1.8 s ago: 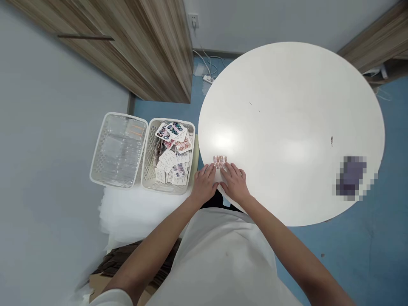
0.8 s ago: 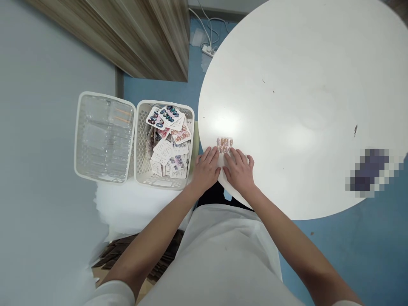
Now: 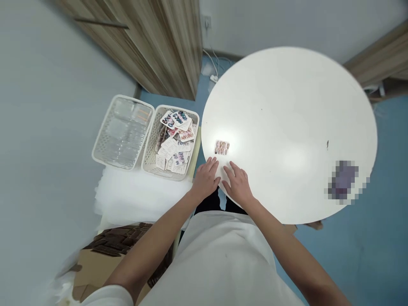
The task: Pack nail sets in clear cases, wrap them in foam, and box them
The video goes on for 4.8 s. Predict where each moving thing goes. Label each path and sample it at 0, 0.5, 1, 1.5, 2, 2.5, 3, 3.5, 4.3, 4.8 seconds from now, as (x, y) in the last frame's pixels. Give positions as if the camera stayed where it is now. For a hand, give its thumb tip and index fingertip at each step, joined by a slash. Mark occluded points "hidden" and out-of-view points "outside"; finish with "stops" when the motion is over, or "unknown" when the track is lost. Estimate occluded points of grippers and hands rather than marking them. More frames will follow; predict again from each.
clear hinged plastic case: hidden hidden hidden hidden hidden hidden (113, 129) (118, 131) (108, 203) (185, 243)
left hand: (219, 177)/(220, 163) (227, 216)/(226, 198) (220, 251)/(214, 230) (172, 276)/(168, 253) (143, 262)/(141, 240) (120, 188)/(120, 174) (109, 138)/(105, 138) (119, 141)/(114, 135) (109, 214)/(95, 196) (175, 253)/(170, 224)
right hand: (225, 180)/(224, 168) (248, 221)/(239, 204) (240, 245)/(226, 233) (199, 256)/(186, 242) (169, 226)/(160, 214) (135, 153)/(127, 148) (126, 129)/(106, 120) (130, 132)/(114, 127) (132, 204)/(90, 198) (201, 259)/(186, 237)

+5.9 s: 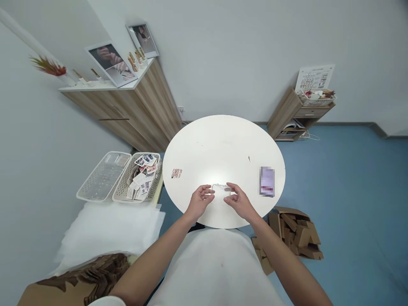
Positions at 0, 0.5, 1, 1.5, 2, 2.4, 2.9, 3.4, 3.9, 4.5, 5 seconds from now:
left hand: (214, 196)/(212, 188) (212, 194)/(211, 185) (209, 212)/(206, 181) (212, 210)/(211, 183) (212, 211)/(212, 181) (213, 211)/(214, 183) (215, 209)/(215, 184) (217, 213)/(217, 187) (211, 203)/(210, 187) (211, 207)/(212, 200) (210, 206)/(209, 201)
right hand: (225, 199)/(226, 184) (222, 209)/(226, 187) (218, 209)/(221, 189) (220, 210)/(220, 189) (221, 209)/(220, 190) (222, 210)/(221, 191) (222, 210)/(223, 193) (224, 213)/(226, 196) (221, 211)/(223, 195) (224, 195)/(225, 189) (219, 207)/(224, 200)

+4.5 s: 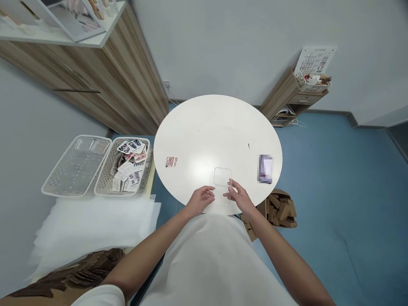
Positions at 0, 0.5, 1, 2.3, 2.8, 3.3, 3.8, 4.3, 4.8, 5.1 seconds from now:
clear hinged plastic case: (222, 186) (217, 186) (220, 185) (222, 173) stops
left hand: (215, 199)/(215, 191) (211, 195)/(209, 190) (214, 198)/(210, 190) (217, 192)/(213, 184) (185, 183)/(182, 178) (168, 170)/(165, 157) (168, 169)/(169, 158) stops
right hand: (230, 187)/(228, 179) (222, 197)/(225, 189) (224, 198)/(228, 191) (228, 190)/(228, 183) (210, 187)/(211, 177) (175, 169)/(177, 159) stops

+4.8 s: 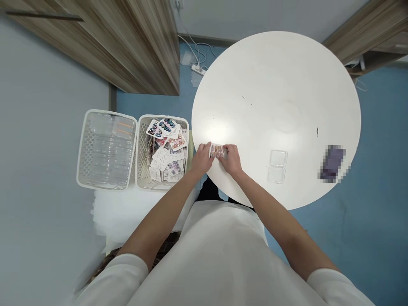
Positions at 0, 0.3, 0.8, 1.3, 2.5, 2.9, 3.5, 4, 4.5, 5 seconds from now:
card of pink press-on nails: (217, 151) (217, 151) (238, 162) (277, 182) (276, 173) (275, 174) (283, 196) (284, 233) (288, 250) (288, 245)
clear hinged plastic case: (277, 166) (277, 166) (277, 166) (277, 166) (277, 166) (276, 165) (285, 187) (287, 222) (293, 237) (289, 242)
left hand: (213, 158)/(211, 143) (212, 159)/(211, 144) (232, 169)/(232, 152) (270, 189)/(270, 174) (270, 182)/(269, 165) (270, 178)/(262, 169) (280, 193)/(270, 187) (280, 230)/(273, 217) (281, 243)/(275, 229) (280, 236)/(274, 226)
right hand: (221, 157)/(223, 148) (221, 159)/(224, 146) (243, 169)/(247, 154) (282, 189)/(284, 173) (280, 182)/(282, 166) (281, 180)/(280, 166) (294, 197)/(289, 183) (305, 227)/(294, 208) (315, 258)/(308, 224) (324, 256)/(308, 231)

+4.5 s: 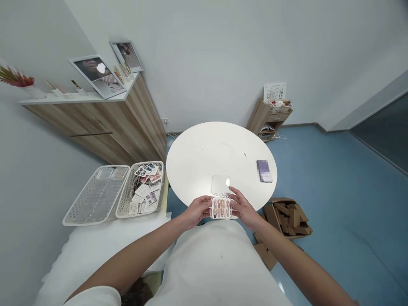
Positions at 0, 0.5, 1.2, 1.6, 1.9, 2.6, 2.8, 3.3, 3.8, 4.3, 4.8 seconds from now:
card of pink press-on nails: (221, 208) (218, 201) (221, 196) (228, 199) (234, 197) (232, 191) (219, 187) (184, 183) (180, 178) stops
clear hinged plastic case: (221, 197) (218, 200) (221, 195) (228, 198) (234, 197) (232, 190) (219, 187) (184, 183) (180, 178) stops
left hand: (213, 201)/(214, 201) (210, 195)/(211, 196) (216, 201)/(216, 197) (222, 202)/(221, 199) (230, 200)/(227, 197) (229, 197)/(222, 189) (218, 197)/(210, 187) (183, 188)/(178, 184) (178, 184)/(174, 180) (180, 188)/(175, 184) (193, 212)/(189, 209)
right hand: (231, 200)/(229, 188) (233, 196)/(228, 190) (231, 199)/(230, 191) (236, 201)/(235, 198) (243, 199)/(241, 195) (240, 190)/(238, 188) (226, 191)/(224, 184) (187, 186)/(191, 179) (182, 183)/(187, 176) (185, 187)/(191, 179) (209, 206)/(208, 199)

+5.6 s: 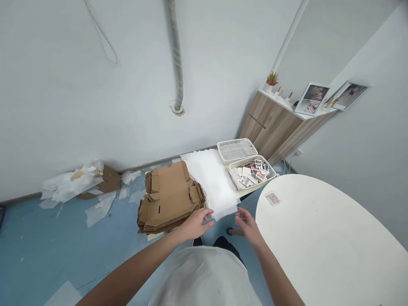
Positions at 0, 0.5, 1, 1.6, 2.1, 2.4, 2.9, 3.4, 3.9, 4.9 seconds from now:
white foam sheet: (212, 181) (212, 181) (209, 176) (208, 174) (220, 187) (255, 220) (297, 277) (307, 280) (309, 278) (310, 274)
left hand: (214, 222)/(215, 214) (222, 200)/(219, 194) (224, 188)/(218, 188) (219, 188)/(213, 187) (222, 192)/(215, 187) (242, 210)/(233, 201) (281, 248)/(278, 228) (294, 256)/(291, 236) (295, 266)/(298, 252) (282, 267)/(290, 263)
right hand: (238, 218)/(238, 209) (227, 199)/(227, 196) (223, 188)/(227, 186) (223, 185)/(219, 180) (238, 192)/(237, 186) (282, 237)/(282, 228) outside outside outside outside/(314, 296)

